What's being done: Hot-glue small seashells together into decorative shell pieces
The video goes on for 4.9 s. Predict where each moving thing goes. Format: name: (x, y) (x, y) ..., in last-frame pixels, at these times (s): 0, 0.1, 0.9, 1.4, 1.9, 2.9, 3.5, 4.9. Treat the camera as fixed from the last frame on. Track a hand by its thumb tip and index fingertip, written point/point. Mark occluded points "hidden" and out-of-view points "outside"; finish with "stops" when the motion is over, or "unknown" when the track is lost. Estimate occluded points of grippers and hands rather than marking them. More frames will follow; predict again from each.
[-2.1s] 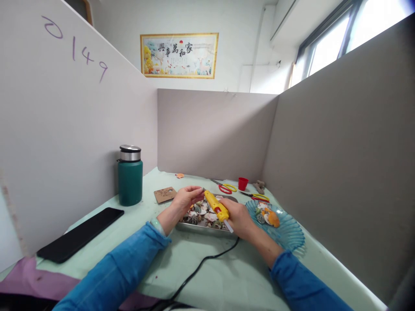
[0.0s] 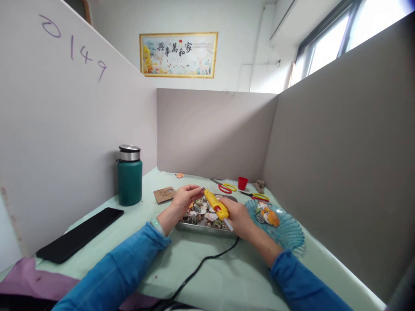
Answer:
yellow hot glue gun: (217, 205) (216, 205) (215, 205) (216, 204) (216, 204) (216, 205) (217, 204) (215, 216)
small thin seashell: (202, 189) (202, 189) (202, 190) (202, 189) (201, 188) (201, 190) (200, 189) (192, 182)
left hand: (202, 190)/(200, 189) (202, 189)/(200, 189) (203, 190)/(200, 189) (202, 189)/(199, 188) (201, 188)/(198, 188) (202, 190)/(197, 188) (200, 189)/(196, 188) (192, 183)/(187, 183)
right hand: (221, 212)/(219, 210) (220, 212)/(218, 209) (218, 213)/(216, 208) (220, 212)/(218, 209) (222, 213)/(219, 210) (221, 212)/(219, 209) (223, 212)/(219, 206) (203, 196)/(197, 194)

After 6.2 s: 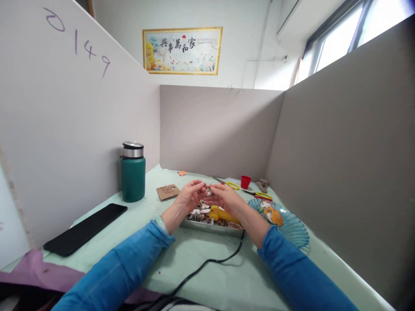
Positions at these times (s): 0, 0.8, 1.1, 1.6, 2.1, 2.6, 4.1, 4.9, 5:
small thin seashell: (206, 186) (209, 186) stops
small grey-white seashell: (209, 191) (218, 185) (217, 184) (216, 185) (214, 188) (214, 191) (213, 187) stops
left hand: (204, 185)/(202, 183) (208, 186)/(204, 186) (208, 187)/(204, 186) (207, 187)/(204, 187) (207, 189)/(206, 188) (210, 192)/(208, 190) (213, 192)/(210, 187) stops
right hand: (209, 190)/(206, 189) (219, 185)/(220, 182) (219, 185)/(219, 180) (218, 188)/(218, 179) (213, 194)/(214, 186) (214, 196)/(215, 190) (217, 189)/(217, 184) (214, 190)/(213, 189) (214, 190)/(214, 189)

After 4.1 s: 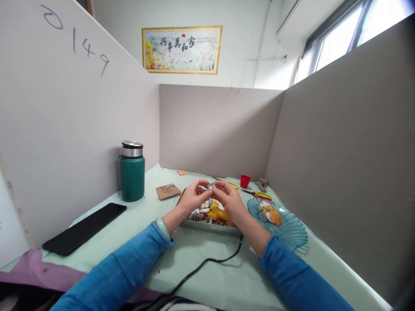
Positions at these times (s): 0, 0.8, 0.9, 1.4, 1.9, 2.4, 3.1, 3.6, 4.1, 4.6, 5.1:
right hand: (215, 189)/(215, 184) (212, 190)/(212, 189) (213, 190)/(212, 189) (215, 191)/(214, 190) (214, 194)/(212, 194) (214, 195)/(212, 195) (214, 195)/(212, 195) (214, 196)/(213, 196) stops

